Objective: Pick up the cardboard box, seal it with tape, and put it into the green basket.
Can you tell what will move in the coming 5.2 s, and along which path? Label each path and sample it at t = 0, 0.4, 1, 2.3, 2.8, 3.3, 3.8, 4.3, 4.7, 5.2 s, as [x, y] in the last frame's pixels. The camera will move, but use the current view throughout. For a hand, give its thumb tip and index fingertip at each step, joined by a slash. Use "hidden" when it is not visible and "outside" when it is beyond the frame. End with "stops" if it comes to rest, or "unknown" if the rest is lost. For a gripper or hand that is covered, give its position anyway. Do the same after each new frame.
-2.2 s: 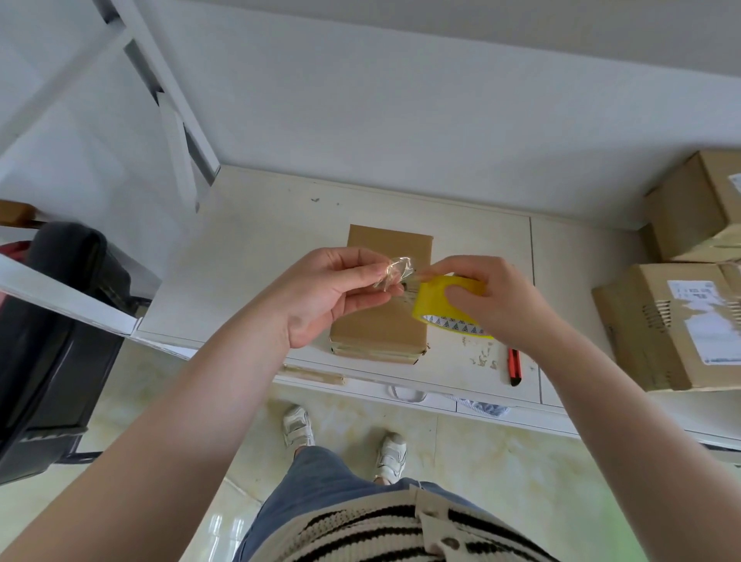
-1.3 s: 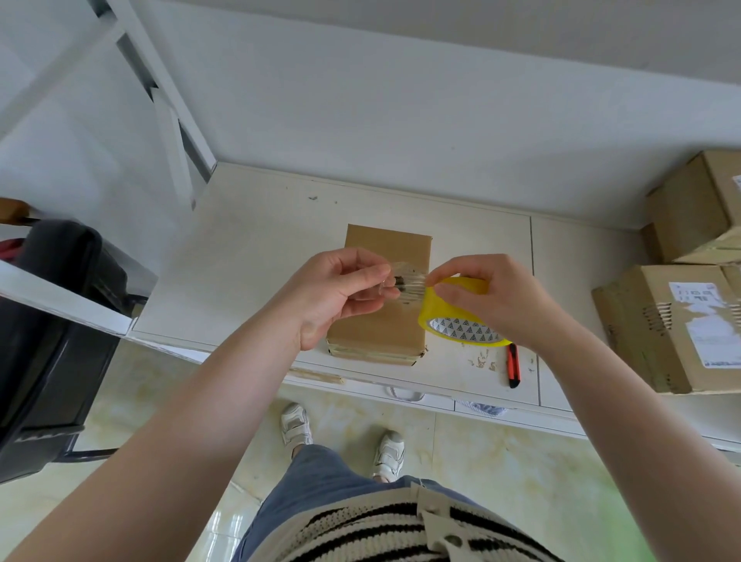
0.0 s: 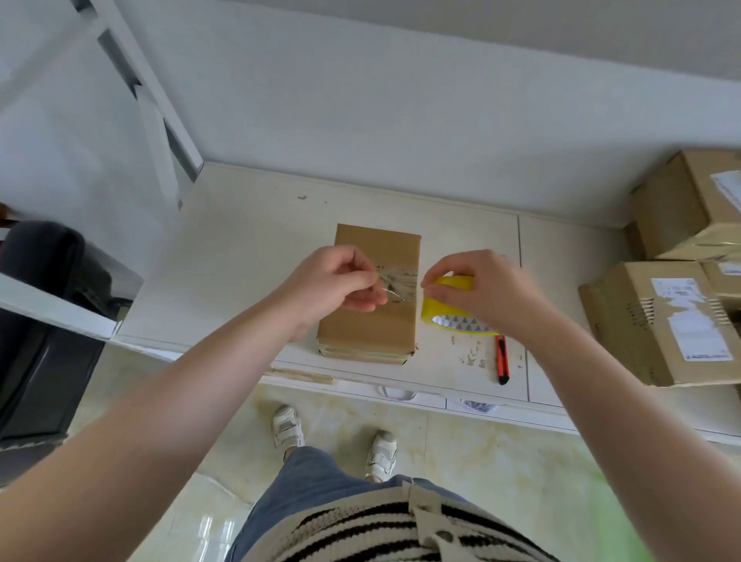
yellow tape roll: [462, 305] [462, 303] [453, 307] [452, 301] [446, 298] [438, 279] [423, 279] [420, 280] [418, 281] [454, 295]
left hand: [373, 276]/[374, 280] [376, 264]/[372, 268] [371, 283]/[378, 292] [359, 299]/[364, 301] [381, 285]/[372, 295] [335, 253]/[325, 268] [336, 266]/[324, 281] [331, 268]/[308, 277] [331, 262]/[327, 289] [330, 263]/[326, 294]
right hand: [427, 284]/[426, 286] [417, 280]/[419, 281] [404, 284]/[407, 286] [411, 290]/[413, 291] [403, 283]/[406, 283] [399, 252]/[433, 266] [378, 254]/[418, 266] [376, 256]/[410, 259] [370, 253]/[415, 266] [410, 272]/[447, 281]

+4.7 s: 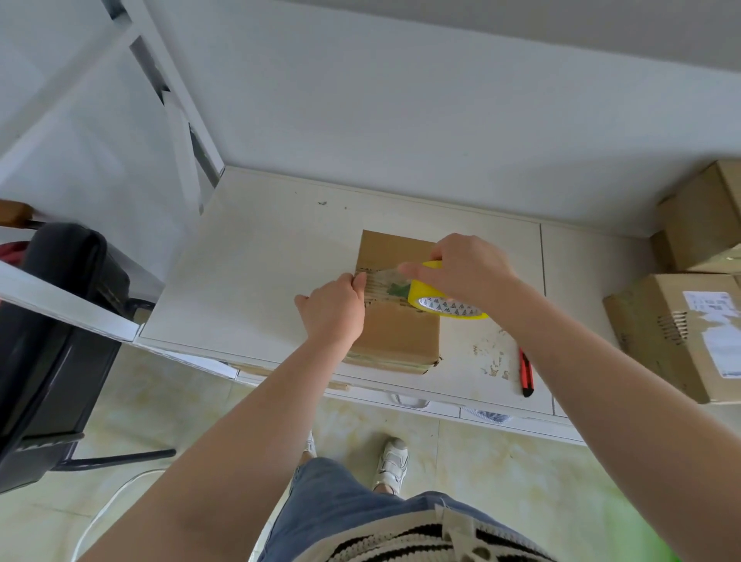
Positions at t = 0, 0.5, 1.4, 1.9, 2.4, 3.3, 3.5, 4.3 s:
yellow tape roll: [448, 291] [483, 305] [477, 311] [468, 313] [489, 318] [487, 323] stops
red utility knife: [524, 364] [524, 364] [524, 364] [524, 364] [524, 364] [524, 364] [524, 364] [545, 323]
left hand: [356, 269]/[349, 297] [354, 271]/[348, 301] [415, 273]/[395, 231] [433, 284]/[405, 242] [434, 290]/[410, 243] [443, 289]/[414, 241] [448, 291]/[416, 242] [452, 287]/[421, 246]
right hand: [398, 261]/[442, 275] [436, 281]/[473, 291] [432, 288]/[467, 298] [446, 293]/[460, 308] [452, 296]/[484, 314] [454, 295]/[478, 309] [459, 289]/[478, 300] [540, 318]/[536, 320]

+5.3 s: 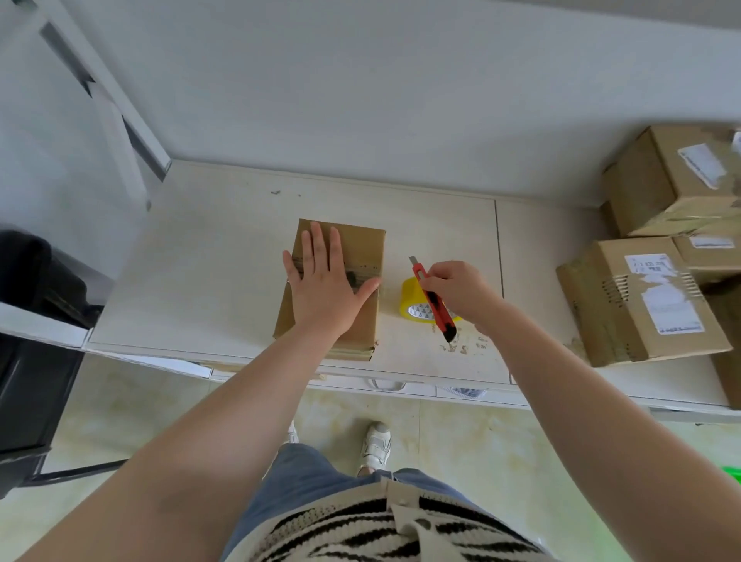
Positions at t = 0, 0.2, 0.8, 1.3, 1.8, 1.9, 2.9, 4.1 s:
red utility knife: [433, 299] [430, 310] [432, 305] [475, 336] stops
left hand: [376, 273]/[329, 226] [377, 273]/[328, 226] [376, 273]/[328, 226] [377, 274]/[328, 227] [377, 274]/[328, 227] [377, 273]/[328, 227] [421, 269]/[418, 270] [408, 243]/[408, 252]
right hand: [427, 281]/[434, 294] [417, 291]/[424, 309] [419, 280]/[427, 300] [470, 285]/[481, 280] [403, 285]/[401, 287] [405, 287]/[403, 287] [434, 271]/[437, 240] [451, 268]/[434, 269]

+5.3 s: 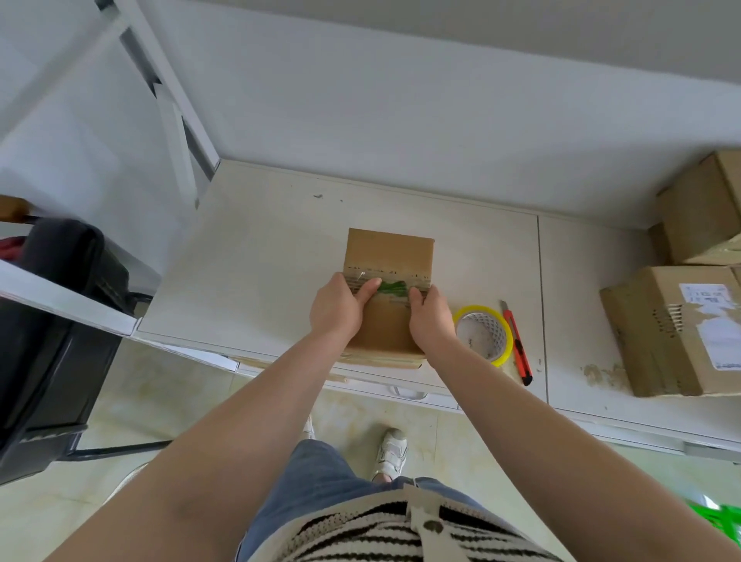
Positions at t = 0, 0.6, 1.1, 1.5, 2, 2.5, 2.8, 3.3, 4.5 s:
yellow tape roll: [480, 336] [480, 336] [480, 336] [480, 336] [480, 336] [480, 336] [480, 336] [474, 339] [466, 272]
left hand: [376, 274]/[349, 289] [403, 266]/[379, 225] [415, 271]/[400, 228] [351, 254]/[335, 273] [395, 267]/[340, 250] [403, 274]/[349, 245] [404, 274]/[351, 233] [397, 244]/[343, 210] [445, 254]/[438, 257]
right hand: [415, 286]/[418, 296] [419, 289]/[417, 292] [421, 290]/[410, 287] [429, 289]/[418, 290] [406, 273]/[392, 272] [409, 276]/[395, 269] [412, 274]/[400, 269] [443, 319]/[465, 316] [472, 277]/[471, 284]

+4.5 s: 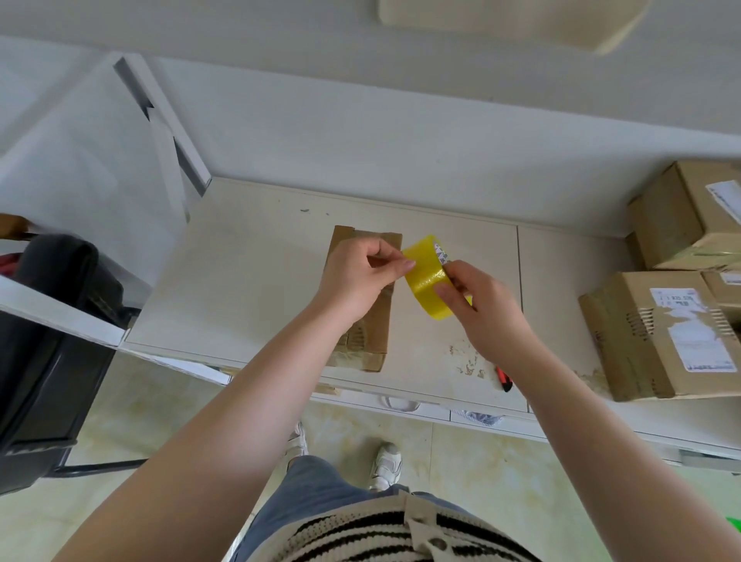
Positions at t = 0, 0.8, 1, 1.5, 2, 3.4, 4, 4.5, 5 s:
yellow tape roll: [435, 278] [437, 271] [437, 271] [450, 265] [460, 274] [447, 292] [465, 283] [453, 279] [460, 281]
left hand: [412, 260]/[406, 264] [403, 262]/[405, 259] [407, 263]/[407, 258] [398, 255]/[396, 263] [403, 263]/[406, 263] [414, 279]/[415, 279] [403, 250]/[412, 251] [429, 277]/[422, 278] [417, 263]/[423, 263]
right hand: [439, 283]/[439, 289] [439, 273]/[447, 284] [441, 272]/[447, 284] [442, 272]/[447, 274] [449, 266]/[445, 259] [431, 278]/[444, 290] [455, 273]/[461, 279] [441, 273]/[453, 278] [446, 271]/[457, 276]

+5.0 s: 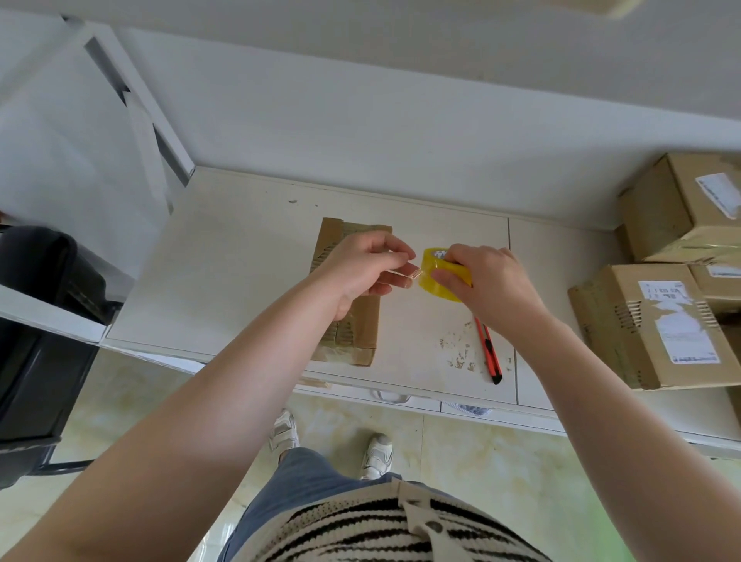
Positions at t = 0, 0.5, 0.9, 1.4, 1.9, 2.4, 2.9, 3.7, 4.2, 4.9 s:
small brown cardboard box: [347, 292] [347, 292] [347, 292] [347, 292] [347, 292] [347, 292] [353, 291] [334, 295] stops
yellow tape roll: [450, 275] [444, 282] [429, 289] [425, 295] [422, 297] [416, 298] [412, 274] [448, 263] [423, 290] [415, 308]
left hand: [406, 257]/[413, 257] [374, 247]/[368, 243] [359, 262]/[348, 269] [359, 269]/[352, 268] [349, 272]/[350, 270] [391, 269]/[337, 259] [365, 258]/[333, 270] [324, 261]/[313, 286] [303, 271]/[298, 290] [340, 272]/[290, 234]
right hand: [437, 265]/[447, 269] [427, 247]/[449, 269] [394, 264]/[420, 280] [385, 273]/[418, 285] [385, 274]/[419, 289] [388, 272]/[413, 294] [395, 254]/[414, 267] [400, 245]/[431, 248] [381, 276]/[414, 280] [380, 283]/[410, 297]

